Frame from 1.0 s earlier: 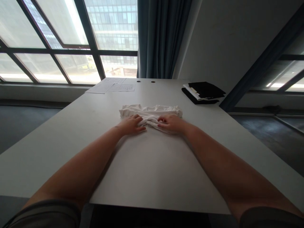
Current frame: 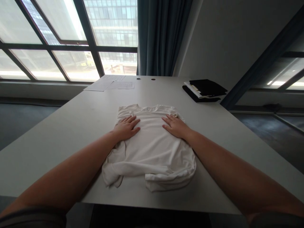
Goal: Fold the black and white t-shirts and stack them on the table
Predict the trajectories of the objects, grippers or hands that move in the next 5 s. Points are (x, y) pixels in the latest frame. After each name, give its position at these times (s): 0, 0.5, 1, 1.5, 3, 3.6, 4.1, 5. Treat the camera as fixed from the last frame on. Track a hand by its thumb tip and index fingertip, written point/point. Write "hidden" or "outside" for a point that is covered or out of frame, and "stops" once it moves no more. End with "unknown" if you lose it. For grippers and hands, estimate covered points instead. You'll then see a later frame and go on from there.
white t-shirt: (150, 144) (150, 145) (149, 144) (149, 143) (151, 144) (149, 136) (151, 136) (150, 132)
left hand: (139, 129)/(139, 120) (120, 116)/(121, 112) (119, 115)/(121, 110) (113, 115)/(109, 113) (128, 115)/(125, 111) (138, 107)/(136, 102) (141, 106)/(139, 101) (130, 105)/(130, 101)
right hand: (163, 126)/(162, 118) (184, 117)/(180, 117) (176, 118)/(176, 114) (191, 114)/(191, 114) (178, 113)/(183, 110) (159, 107)/(160, 102) (160, 106)/(161, 100) (165, 105)/(167, 101)

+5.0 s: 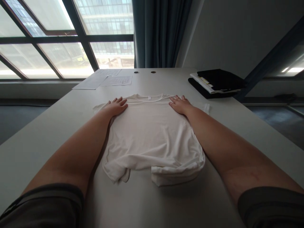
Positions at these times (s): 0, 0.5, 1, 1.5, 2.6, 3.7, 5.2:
white t-shirt: (151, 134) (151, 131) (150, 127) (151, 129) (153, 128) (154, 158) (152, 139)
left hand: (127, 104)/(126, 99) (128, 105)/(129, 100) (127, 133)/(131, 123) (133, 171)/(143, 156) (120, 151)/(125, 150) (119, 125)/(122, 118) (118, 112)/(117, 105)
right hand: (168, 103)/(170, 97) (167, 105)/(167, 100) (168, 137)/(163, 126) (167, 174)/(154, 165) (190, 154)/(184, 152) (183, 126)/(183, 113) (185, 109)/(188, 102)

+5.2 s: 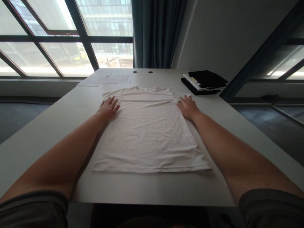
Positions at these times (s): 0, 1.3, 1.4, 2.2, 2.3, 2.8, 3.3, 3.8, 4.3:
white t-shirt: (148, 130) (149, 146) (150, 143) (149, 142) (148, 142) (150, 141) (151, 138) stops
left hand: (119, 105)/(118, 100) (133, 108)/(132, 103) (129, 99)/(127, 94) (120, 97)/(116, 96) (120, 98)/(114, 96) (129, 97)/(128, 92) (138, 95)/(137, 91) (139, 96)/(137, 90) (138, 95)/(135, 92)
right hand: (177, 104)/(180, 98) (167, 99)/(167, 93) (168, 96)/(168, 92) (172, 98)/(175, 95) (171, 98)/(175, 95) (162, 97)/(162, 91) (161, 96)/(160, 93) (157, 96)/(156, 91) (158, 96)/(159, 90)

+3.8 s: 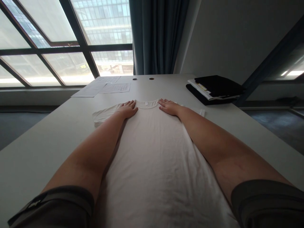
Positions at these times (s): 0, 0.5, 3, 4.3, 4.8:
white t-shirt: (151, 158) (151, 158) (146, 167) (146, 164) hidden
left hand: (138, 108)/(136, 101) (136, 107)/(133, 103) (99, 118)/(96, 114) (99, 116)/(97, 114) unknown
right hand: (159, 107)/(157, 101) (160, 107)/(161, 100) (193, 103)/(189, 100) (188, 106)/(186, 102) (182, 111)/(181, 112)

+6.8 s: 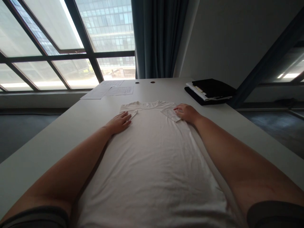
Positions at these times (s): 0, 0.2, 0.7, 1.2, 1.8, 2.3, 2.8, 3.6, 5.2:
white t-shirt: (150, 158) (150, 158) (151, 159) (152, 161) (152, 165) (152, 165) (152, 165) (143, 166) (157, 160)
left hand: (131, 122)/(131, 115) (132, 123)/(132, 116) (131, 124)/(133, 117) (129, 123)/(131, 116) (120, 141)/(123, 130) (110, 171)/(116, 152) (103, 220)/(116, 193) (78, 225)/(80, 216) (139, 206)/(144, 178)
right hand: (176, 112)/(173, 110) (167, 118)/(164, 112) (165, 118)/(163, 111) (166, 117)/(163, 111) (177, 130)/(174, 122) (184, 137)/(180, 128) (177, 169)/(168, 153) (116, 117)/(118, 113) (139, 109)/(139, 107)

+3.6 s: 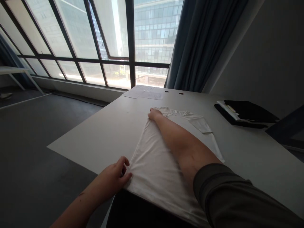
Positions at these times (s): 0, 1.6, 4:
white t-shirt: (166, 158) (178, 159) (177, 153)
left hand: (129, 172)/(128, 169) (167, 179)/(172, 163) (226, 205)/(235, 207)
right hand: (149, 114)/(151, 112) (169, 113)/(168, 111) (198, 117)/(197, 115)

